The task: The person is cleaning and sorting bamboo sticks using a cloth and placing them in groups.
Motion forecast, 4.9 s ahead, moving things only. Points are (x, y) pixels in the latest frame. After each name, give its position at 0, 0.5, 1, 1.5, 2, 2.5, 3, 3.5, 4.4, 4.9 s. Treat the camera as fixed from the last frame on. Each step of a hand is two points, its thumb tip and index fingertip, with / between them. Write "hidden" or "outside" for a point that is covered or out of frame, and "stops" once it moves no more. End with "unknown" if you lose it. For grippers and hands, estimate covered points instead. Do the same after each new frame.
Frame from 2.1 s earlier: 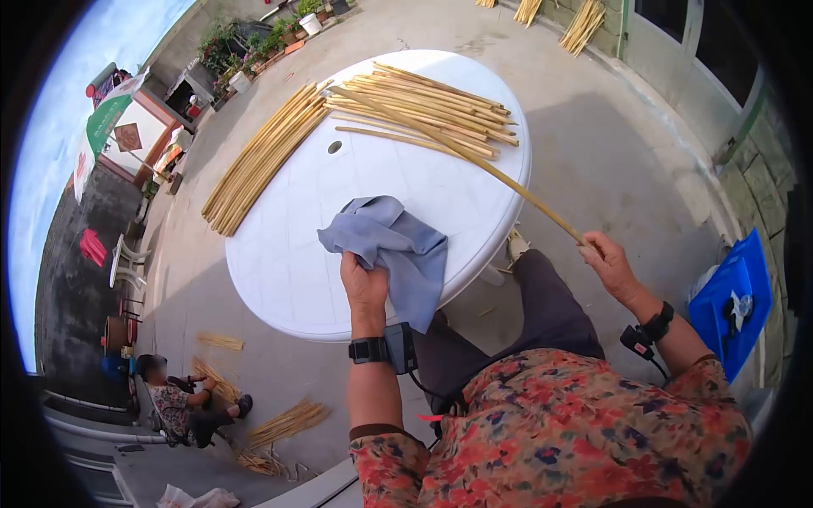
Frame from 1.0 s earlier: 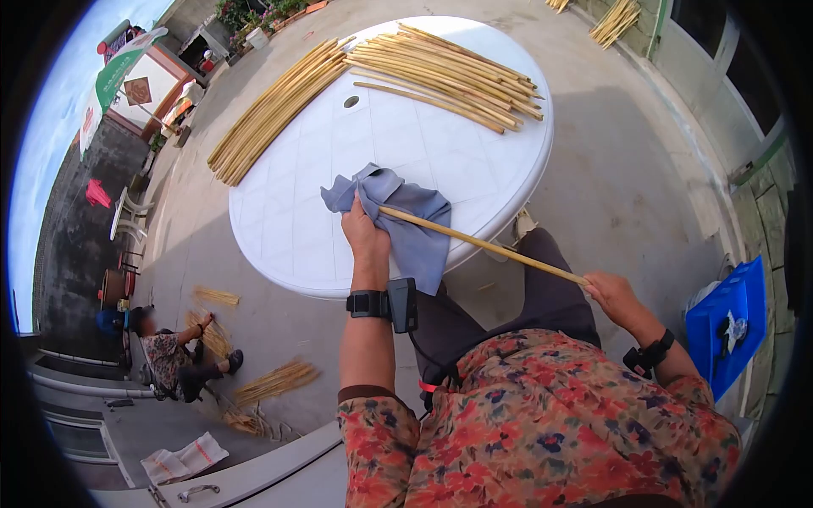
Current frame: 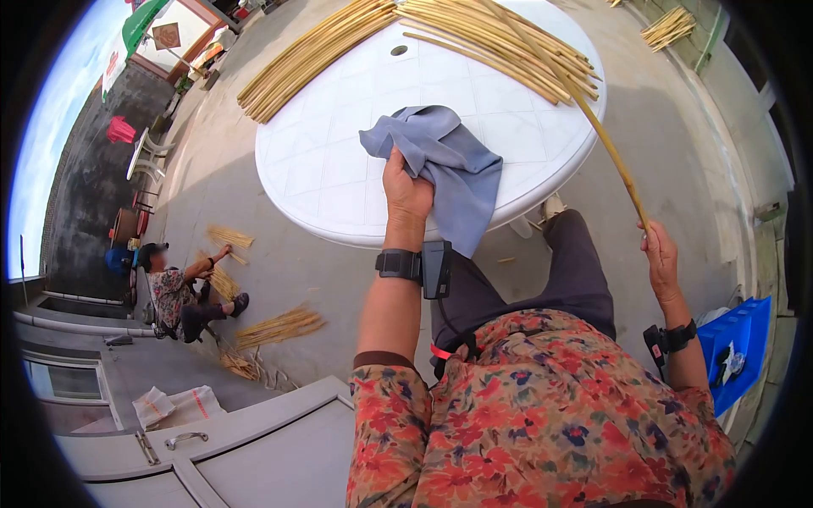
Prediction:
blue-grey cloth: (441, 163) (486, 175) (472, 170) (455, 163) (490, 167) (486, 169) (481, 163) (382, 127) (388, 140) (393, 146)
single bamboo stick: (587, 108) (434, 144) (520, 199) (584, 139) (427, 136) (439, 152) (529, 208) (590, 131) (524, 55) hidden
left hand: (390, 138)/(404, 127) (458, 135)/(463, 129) (434, 131)/(443, 129) (406, 130)/(419, 119) (457, 141)/(470, 132) (454, 142)/(457, 137) (438, 130)/(446, 125) (343, 101)/(356, 99) (407, 159)/(381, 148) (407, 164)/(380, 155)
right hand: (658, 239)/(651, 232) (523, 198)/(523, 204) (611, 268)/(607, 263) (651, 280)/(645, 278) (520, 192)/(518, 211) (533, 213)/(534, 225) (618, 277)/(622, 270) (649, 260)/(647, 257) (606, 115)/(592, 99) (552, 74)/(540, 65)

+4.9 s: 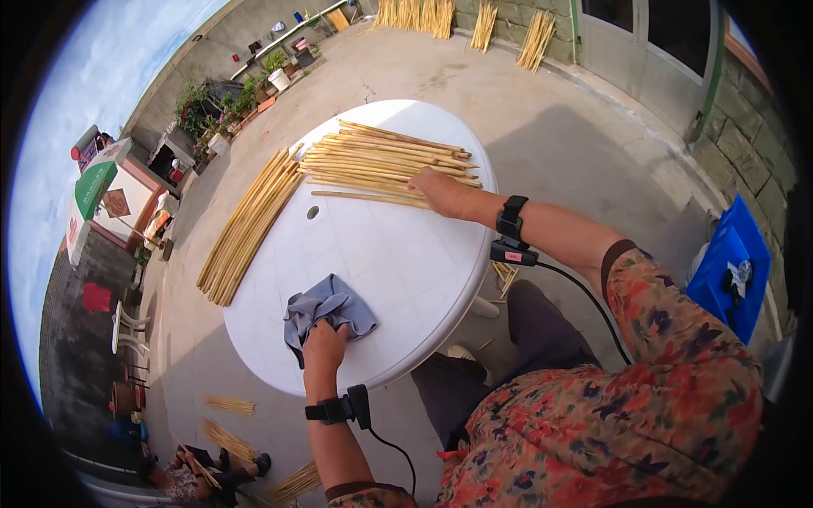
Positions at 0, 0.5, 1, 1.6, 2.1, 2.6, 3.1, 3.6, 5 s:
blue-grey cloth: (328, 310) (307, 315) stops
bundle of bamboo sticks: (386, 161) (385, 169) (386, 177) (377, 212) (376, 231) (374, 230) (373, 225) (364, 213) (331, 164)
left hand: (345, 319)/(323, 317) (358, 239)/(365, 247) (365, 190)/(371, 201) (373, 197)/(379, 203) (360, 218)/(372, 233) (357, 207)/(363, 221) (354, 206)/(369, 210) (340, 199)/(356, 196) (359, 175)/(313, 154)
right hand: (426, 188)/(415, 185) (405, 158)/(406, 149) (403, 161)/(423, 149) (381, 213)/(397, 215) (373, 206)/(403, 221) (357, 203)/(380, 205) (355, 199)/(362, 205) (348, 196)/(361, 186) (334, 160)/(336, 110)

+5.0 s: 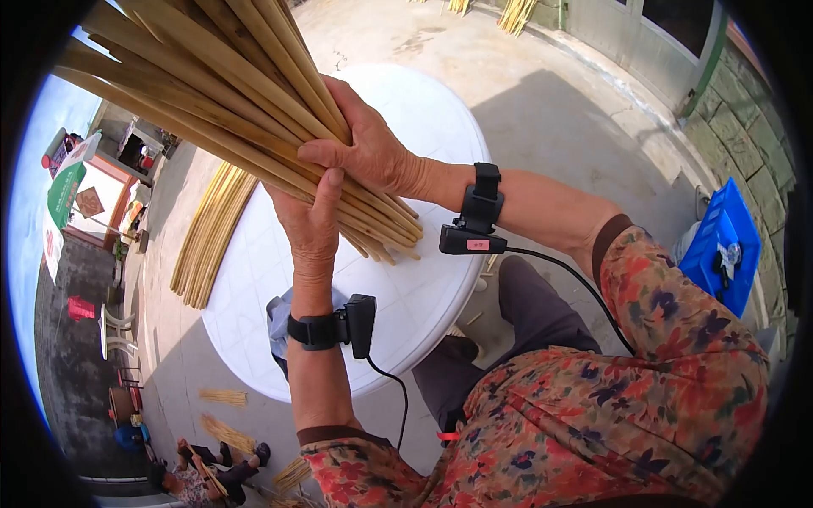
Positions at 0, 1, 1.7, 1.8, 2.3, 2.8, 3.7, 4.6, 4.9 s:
bundle of bamboo sticks: (299, 146) (258, 139) (283, 145) (277, 139) (296, 126) (260, 134) (242, 57) (289, 132) (298, 109)
left hand: (334, 161)/(275, 138) (307, 161)/(264, 147) (341, 174)/(298, 156) (341, 172)/(296, 155) (347, 155)/(308, 139) (314, 139)/(252, 117) (230, 22)/(213, 32) (339, 161)/(315, 153) (333, 118)/(311, 122)
right hand: (299, 150)/(300, 80) (255, 164)/(265, 92) (296, 177)/(301, 106) (298, 174)/(300, 99) (306, 149)/(312, 102) (225, 179)/(245, 64) (182, 32)/(212, 17) (289, 135)/(308, 106) (292, 104)/(314, 91)

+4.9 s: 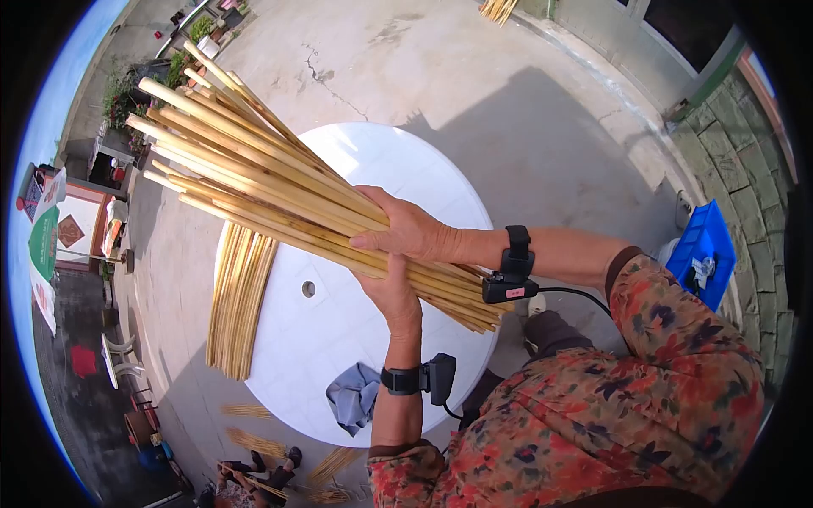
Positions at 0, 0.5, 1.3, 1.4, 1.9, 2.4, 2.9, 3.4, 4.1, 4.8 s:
bundle of bamboo sticks: (349, 226) (490, 150) (580, 92) (573, 82) (547, 27) outside outside outside outside outside
left hand: (393, 241)/(360, 232) (517, 176)/(492, 158) (599, 120)/(578, 100) (594, 107)/(573, 87) (571, 63)/(550, 47) (502, 20)/(477, 14) outside outside outside outside
right hand: (355, 241)/(355, 192) (497, 146)/(489, 131) (590, 86)/(577, 78) (584, 71)/(573, 63) (563, 32)/(557, 29) outside outside outside outside outside

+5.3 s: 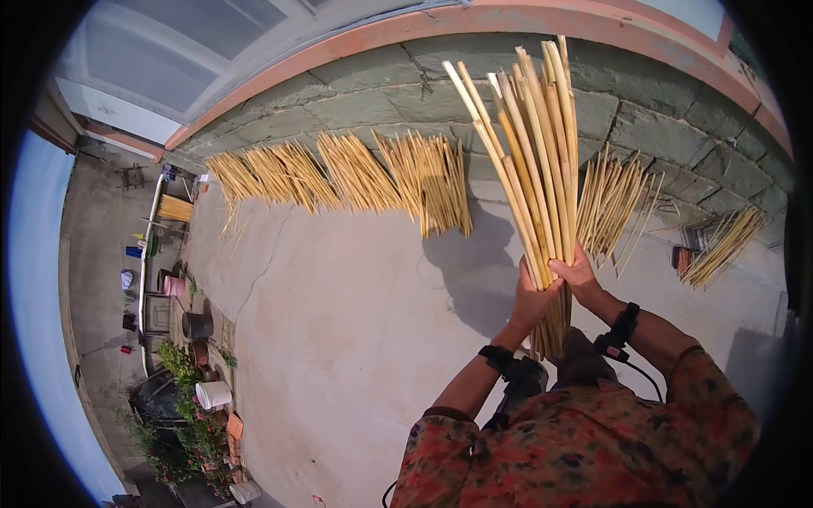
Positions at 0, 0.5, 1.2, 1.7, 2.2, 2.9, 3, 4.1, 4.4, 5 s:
bundle of bamboo sticks: (544, 222) (479, 171) (497, 170) (498, 178) (497, 182) (503, 178) (501, 178) (495, 184) stops
left hand: (563, 278)/(541, 248) (509, 219)/(497, 204) (501, 196)/(500, 186) (501, 201)/(502, 191) (494, 200)/(495, 193) (501, 195)/(500, 186) (499, 194)/(497, 185) (479, 187)/(481, 179) (477, 178)/(477, 175) (474, 177)/(472, 167)
right hand: (555, 261)/(556, 228) (500, 195)/(507, 173) (496, 188)/(510, 173) (496, 191)/(510, 176) (501, 197)/(511, 185) (506, 193)/(513, 181) (508, 194)/(515, 183) (516, 207)/(528, 195) (518, 222)/(527, 217) (512, 235)/(515, 235)

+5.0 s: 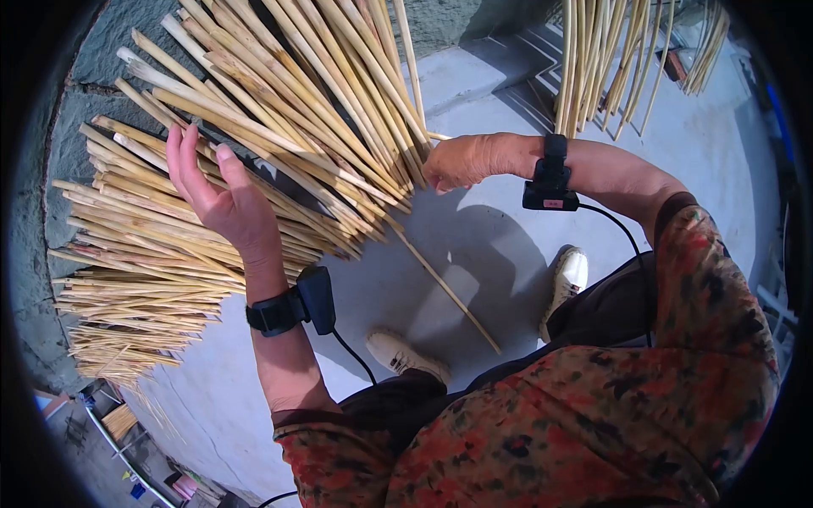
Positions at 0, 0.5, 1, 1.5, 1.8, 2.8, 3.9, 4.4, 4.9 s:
single bamboo stick: (442, 283) (442, 283) (457, 256) (443, 271) (444, 272) (452, 46) hidden hidden hidden
single pale bamboo stick: (441, 137) (441, 137) (441, 137) (441, 137) (441, 137) (441, 137) (523, 141) (521, 30) (548, 43)
left hand: (212, 148)/(182, 127) (349, 173)/(359, 162) (346, 169)/(350, 157) (346, 173)/(354, 157) (342, 173)/(350, 160) (363, 194)/(356, 193) (502, 184)/(497, 170) (565, 42)/(551, 29) (593, 50)/(570, 31)
right hand: (444, 189)/(447, 184) (435, 266)/(431, 263) (454, 239)/(452, 234) (444, 261)/(444, 253) (459, 264)/(461, 258) (463, 136)/(453, 120) (599, 197)/(598, 193) (596, 109)/(598, 101) (671, 48)/(660, 42)

